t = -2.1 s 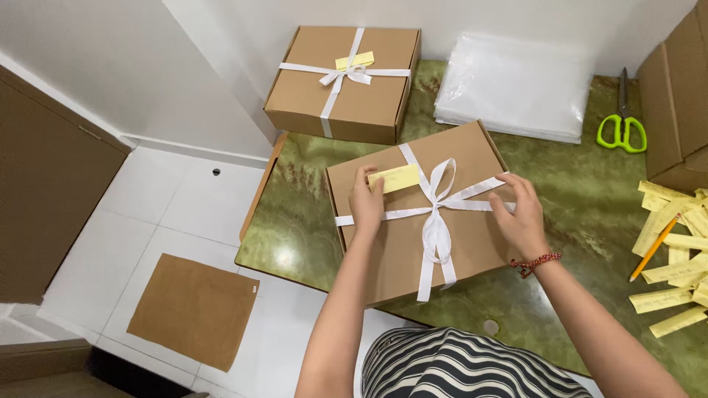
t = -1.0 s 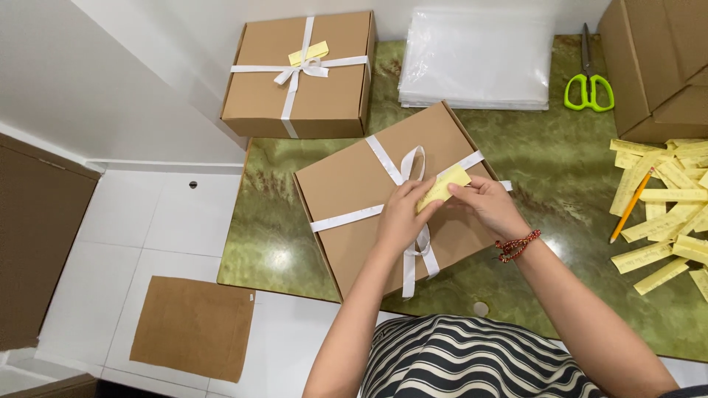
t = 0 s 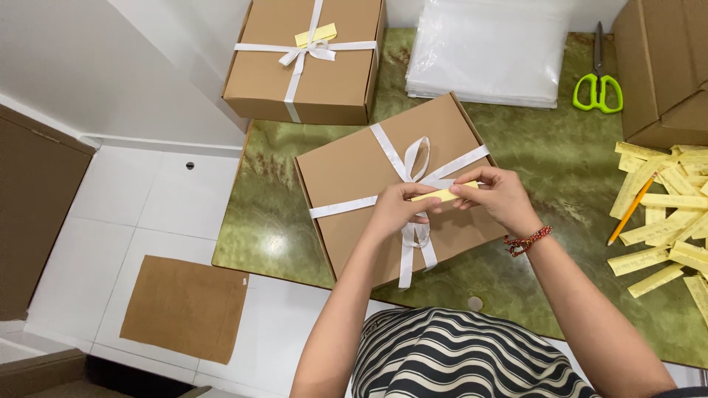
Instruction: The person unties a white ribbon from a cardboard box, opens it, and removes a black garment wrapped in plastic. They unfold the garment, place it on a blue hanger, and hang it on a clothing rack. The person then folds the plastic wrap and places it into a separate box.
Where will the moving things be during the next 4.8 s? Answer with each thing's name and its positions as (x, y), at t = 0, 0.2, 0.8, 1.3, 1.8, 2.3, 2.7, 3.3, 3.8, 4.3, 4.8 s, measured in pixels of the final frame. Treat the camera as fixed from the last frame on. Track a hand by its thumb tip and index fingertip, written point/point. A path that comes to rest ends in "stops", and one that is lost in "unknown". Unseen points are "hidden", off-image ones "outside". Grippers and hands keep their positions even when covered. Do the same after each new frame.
yellow paper note: (445, 193) (449, 194) (449, 198) (522, 222) (635, 244) (683, 268) outside outside hidden hidden hidden
left hand: (442, 202)/(439, 190) (440, 198)/(439, 190) (441, 202)/(442, 194) (511, 222)/(506, 221) (606, 230)/(599, 231) (655, 241)/(641, 240) (646, 234)/(637, 230) (576, 210)/(577, 209) (407, 207)/(406, 208) (414, 231)/(404, 218) (358, 218)/(353, 223)
right hand: (454, 190)/(456, 182) (455, 190)/(457, 182) (452, 201)/(450, 190) (513, 220)/(512, 216) (634, 251)/(627, 249) (689, 291)/(680, 291) (707, 291)/(696, 290) (647, 255)/(631, 258) (481, 214)/(477, 212) (434, 195)/(432, 184) (439, 194)/(439, 193)

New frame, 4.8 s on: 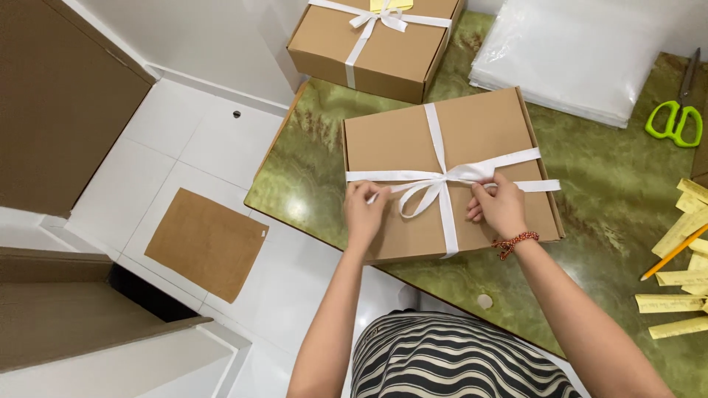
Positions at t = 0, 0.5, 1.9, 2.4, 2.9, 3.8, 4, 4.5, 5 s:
white ribbon: (444, 178) (442, 176) (445, 177) (450, 175) (489, 158) (481, 157) (462, 160) (439, 155) (423, 147)
left hand: (388, 191)/(381, 195) (286, 177)/(289, 191) (433, 200)/(437, 202) (448, 185)/(450, 194) (451, 190)/(461, 193) (433, 171)/(442, 168) (422, 169)/(431, 165) (415, 142)/(426, 140) (417, 99)/(430, 123)
right hand: (474, 186)/(474, 186) (555, 149)/(557, 147) (445, 208)/(457, 197) (454, 199)/(459, 186) outside (505, 150)/(506, 138) (471, 144)/(481, 138) (443, 121)/(447, 110) (432, 124)/(420, 132)

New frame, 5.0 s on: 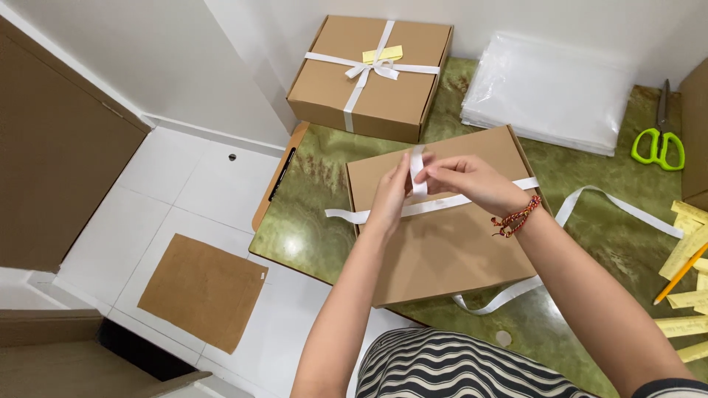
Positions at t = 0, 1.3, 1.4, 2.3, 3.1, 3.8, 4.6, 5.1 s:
white ribbon: (420, 188) (446, 198) (446, 198) (470, 180) (383, 203) (370, 246) (350, 277) (432, 351)
brown cardboard box with hinged lid: (450, 217) (454, 215) (454, 214) (479, 209) (500, 254) (528, 190) (465, 187) (448, 170)
left hand: (412, 146)/(426, 166) (366, 214)/(358, 217) (366, 212)/(355, 216) (410, 208)/(392, 188) (378, 155)/(379, 158) (351, 204)/(344, 198) (367, 298)/(353, 284) (394, 365)/(385, 357)
right hand: (428, 168)/(417, 175) (572, 228)/(572, 233) (579, 241)/(570, 270) (523, 236)/(517, 249) (602, 239)/(579, 237) (597, 210)/(586, 216) (516, 257)/(524, 279) (535, 313)/(539, 311)

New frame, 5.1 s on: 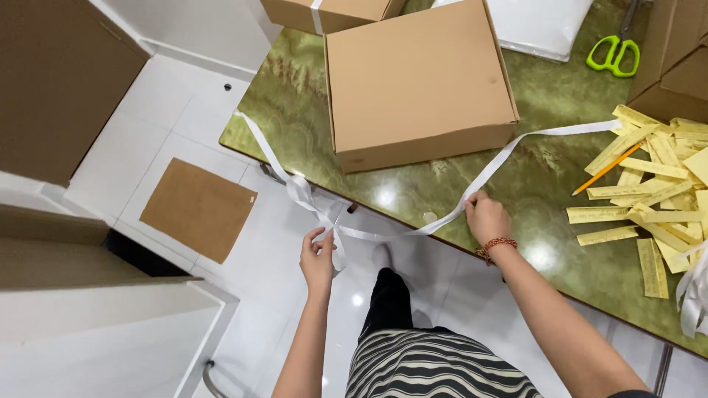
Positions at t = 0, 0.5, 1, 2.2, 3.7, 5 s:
white ribbon: (371, 235) (377, 291) (261, 291) outside (220, 375) (205, 364)
left hand: (330, 235)/(324, 231) (290, 260)/(298, 263) (235, 285)/(247, 269) outside (175, 388)/(156, 388) (104, 366)/(131, 332)
right hand: (464, 205)/(469, 205) (427, 242)/(426, 239) (292, 261)/(282, 259) outside (196, 370)/(183, 370) (261, 375)/outside

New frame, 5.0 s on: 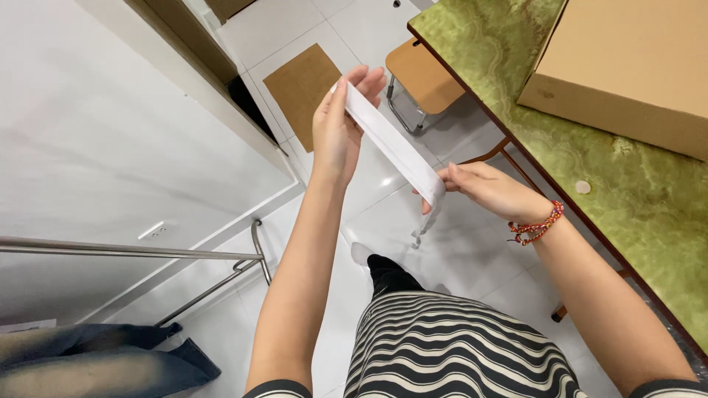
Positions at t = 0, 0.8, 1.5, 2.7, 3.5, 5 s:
white ribbon: (389, 142) (464, 126) (433, 163) (494, 137) (444, 152) outside
left hand: (343, 80)/(366, 72) (429, 131)/(502, 153) (440, 100)/(470, 92) (515, 171)/(544, 168) (429, 84)/(448, 72) outside
right hand: (447, 166)/(423, 206) (469, 99)/(446, 60) (454, 166)/(411, 193) (491, 101)/(476, 90) (460, 205)/(452, 216) outside

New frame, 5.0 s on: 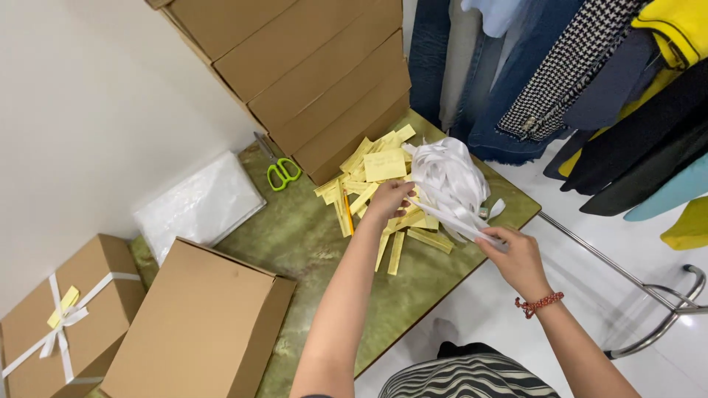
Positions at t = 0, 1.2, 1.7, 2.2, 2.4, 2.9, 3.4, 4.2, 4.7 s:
brown cardboard box with hinged lid: (197, 326) (197, 326) (208, 345) (206, 392) outside outside outside (121, 373) (126, 369)
left hand: (416, 184)/(413, 188) (243, 381)/(248, 367) outside outside outside outside outside outside outside
right hand: (478, 241)/(480, 235) (288, 283)/(290, 274) (283, 295)/(279, 284) (286, 355)/(282, 338) (284, 358)/(282, 341) (268, 353)/(260, 335) (233, 327)/(234, 314) (114, 339)/(113, 314) (130, 329)/(124, 296)

